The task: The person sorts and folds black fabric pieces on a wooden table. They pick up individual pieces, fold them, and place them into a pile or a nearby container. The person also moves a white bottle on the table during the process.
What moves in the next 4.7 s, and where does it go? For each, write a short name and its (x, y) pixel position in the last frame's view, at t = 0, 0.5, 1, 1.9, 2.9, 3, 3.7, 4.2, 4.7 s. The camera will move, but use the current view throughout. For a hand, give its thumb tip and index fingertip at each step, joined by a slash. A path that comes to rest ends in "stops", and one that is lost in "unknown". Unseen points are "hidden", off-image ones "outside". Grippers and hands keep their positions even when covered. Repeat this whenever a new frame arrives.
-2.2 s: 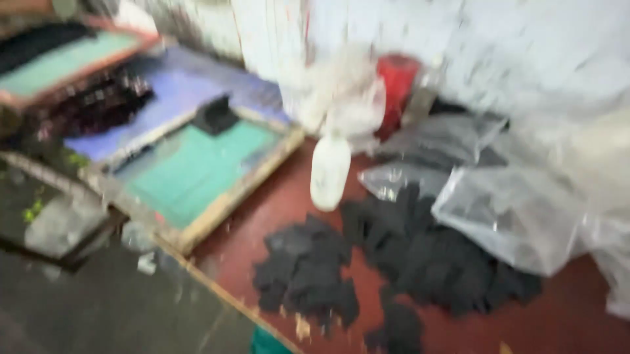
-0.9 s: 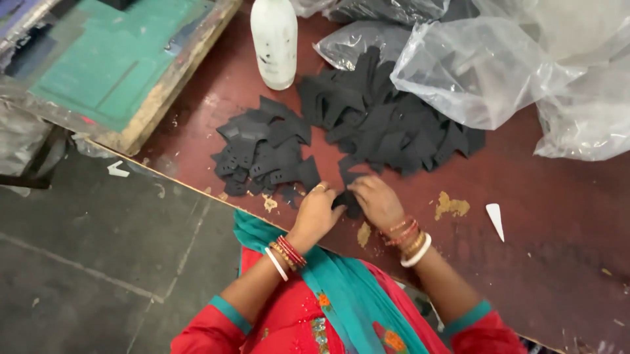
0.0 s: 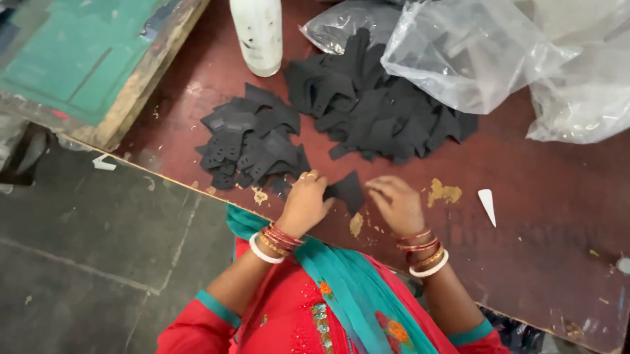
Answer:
left hand: (334, 199)/(327, 185) (339, 201)/(334, 184) (317, 90)/(297, 81) (333, 193)/(331, 174) (345, 188)/(339, 177) (346, 189)/(340, 175) (336, 193)/(327, 184) (348, 172)/(329, 160) (355, 174)/(336, 142)
right hand: (373, 188)/(371, 180) (367, 211)/(362, 203) (420, 199)/(422, 191) (350, 181)/(344, 174) (358, 177)/(354, 170) (365, 190)/(358, 183) (348, 186)/(344, 180) (405, 152)/(402, 139) (392, 131)/(386, 119)

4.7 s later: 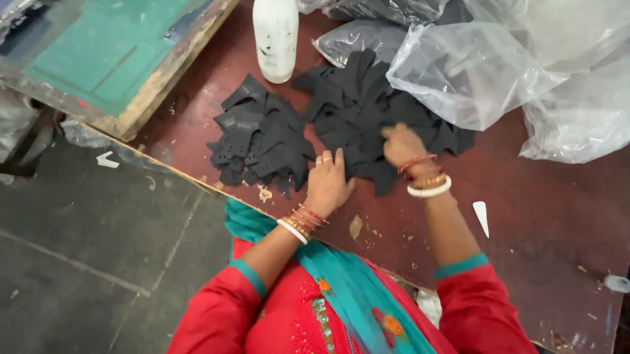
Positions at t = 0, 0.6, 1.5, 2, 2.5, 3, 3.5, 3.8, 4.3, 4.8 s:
black fabric piece: hidden (343, 181) (357, 186) (339, 182) (341, 183) hidden hidden hidden hidden hidden
black fabric piece: hidden hidden hidden hidden hidden hidden (388, 180) (375, 181) (333, 196) hidden
left hand: (353, 182)/(336, 150) (333, 198)/(327, 179) (363, 198)/(354, 185) (329, 197)/(322, 178) (329, 195)/(319, 181) (373, 210)/(366, 197) (351, 171)/(333, 159) (357, 186)/(352, 173) (335, 204)/(335, 190) (340, 213)/(334, 189)
right hand: (390, 143)/(385, 132) (359, 187)/(357, 181) (366, 186)/(359, 177) (356, 196)/(349, 189) (375, 200)/(369, 195) (421, 191)/(421, 184) (413, 182)/(414, 176) (404, 189)/(403, 183) (346, 202)/(343, 197) (415, 233)/(414, 225)

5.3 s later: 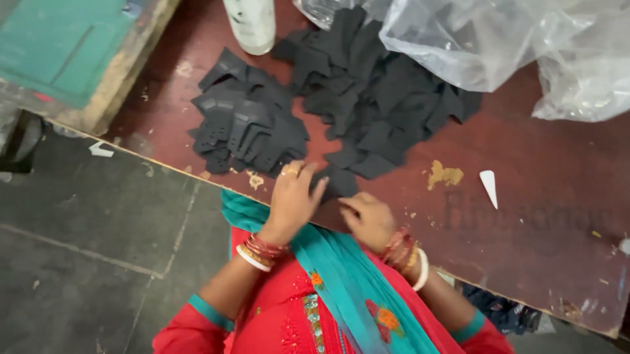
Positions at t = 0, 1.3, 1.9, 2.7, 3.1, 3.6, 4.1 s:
black fabric piece: hidden hidden hidden (345, 169) (335, 179) (290, 131) hidden
left hand: (325, 183)/(314, 166) (318, 186)/(311, 175) (344, 155)/(328, 114) (339, 191)/(324, 169) (333, 190)/(323, 154) (298, 151)/(298, 124) (332, 163)/(330, 162)
right hand: (345, 210)/(343, 198) (330, 172)/(324, 164) (404, 166)/(403, 158) (377, 171)/(375, 163) (344, 177)/(336, 168) (390, 183)/(387, 175) (393, 185)/(391, 176)

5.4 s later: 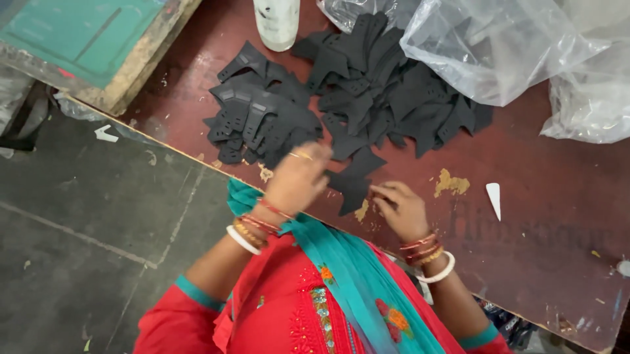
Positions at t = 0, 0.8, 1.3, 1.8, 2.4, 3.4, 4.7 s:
black fabric piece: (352, 181) (320, 171) hidden hidden hidden hidden hidden
black fabric piece: hidden (362, 164) (374, 173) (362, 181) (367, 182) (386, 198) (387, 198)
left hand: (324, 177)/(321, 150) (311, 178)/(310, 164) (355, 174)/(358, 157) (354, 189)/(351, 174) (354, 185)/(352, 170) (366, 187)/(367, 174) (368, 201)/(369, 183)
right hand: (376, 199)/(373, 186) (393, 206)/(392, 197) (401, 190)/(401, 180) (368, 179)/(366, 171) (380, 191)/(378, 184) (398, 184)/(398, 177) (402, 206)/(404, 179)

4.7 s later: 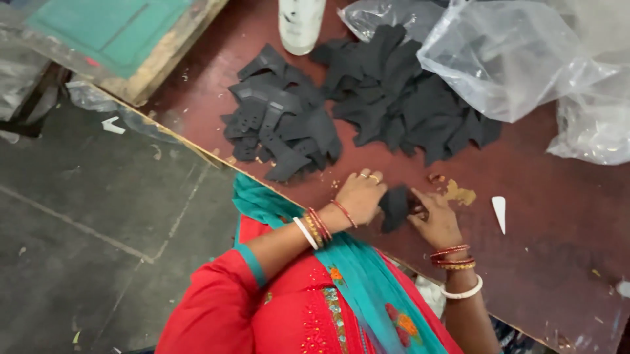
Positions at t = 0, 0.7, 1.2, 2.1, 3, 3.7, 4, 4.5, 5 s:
black fabric piece: (395, 207) (266, 199) hidden hidden hidden hidden hidden hidden hidden
stack of black fabric pieces: hidden hidden (326, 149) (323, 173) (325, 178) (327, 178) (326, 181) (320, 184) (332, 182)
left hand: (376, 210)/(378, 192) (256, 230)/(257, 211) (315, 169)/(309, 163) (326, 208)/(298, 157) (316, 192)/(286, 153) (317, 193)/(293, 168) (316, 192)/(293, 175) (304, 182)/(294, 168) (329, 204)/(312, 180)
right hand: (409, 217)/(412, 190) (293, 176)/(297, 158) (361, 117)/(351, 110) (312, 157)/(306, 125) (362, 151)/(362, 134) (323, 155)/(319, 132) (334, 154)/(329, 139) (342, 189)/(328, 174) (335, 209)/(336, 158)

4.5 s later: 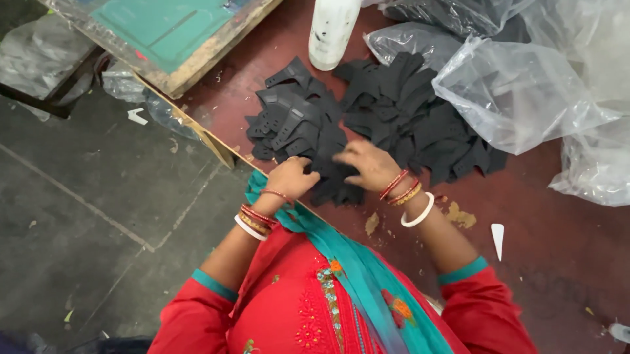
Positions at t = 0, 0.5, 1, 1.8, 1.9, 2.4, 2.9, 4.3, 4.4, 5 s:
stack of black fabric pieces: (333, 180) (345, 179) (353, 175) (397, 169) (382, 174) (363, 162) (379, 162) (365, 182) (372, 180) (372, 189)
left hand: (318, 177)/(309, 162) (339, 200)/(325, 175) (343, 197)/(338, 167) (312, 158)/(319, 165) (314, 158)/(316, 162) (351, 170)/(353, 159) (349, 167)/(334, 141) (349, 196)/(351, 169) (358, 194)/(358, 167) (352, 200)/(349, 180)
right hand: (354, 187)/(342, 171) (344, 206)/(352, 156) (349, 203)/(370, 154) (387, 179)/(397, 163) (380, 184)/(395, 159) (357, 171)/(371, 152) (376, 170)/(389, 156) (370, 189)/(373, 176) (369, 187)/(373, 175) (368, 187)/(368, 174)

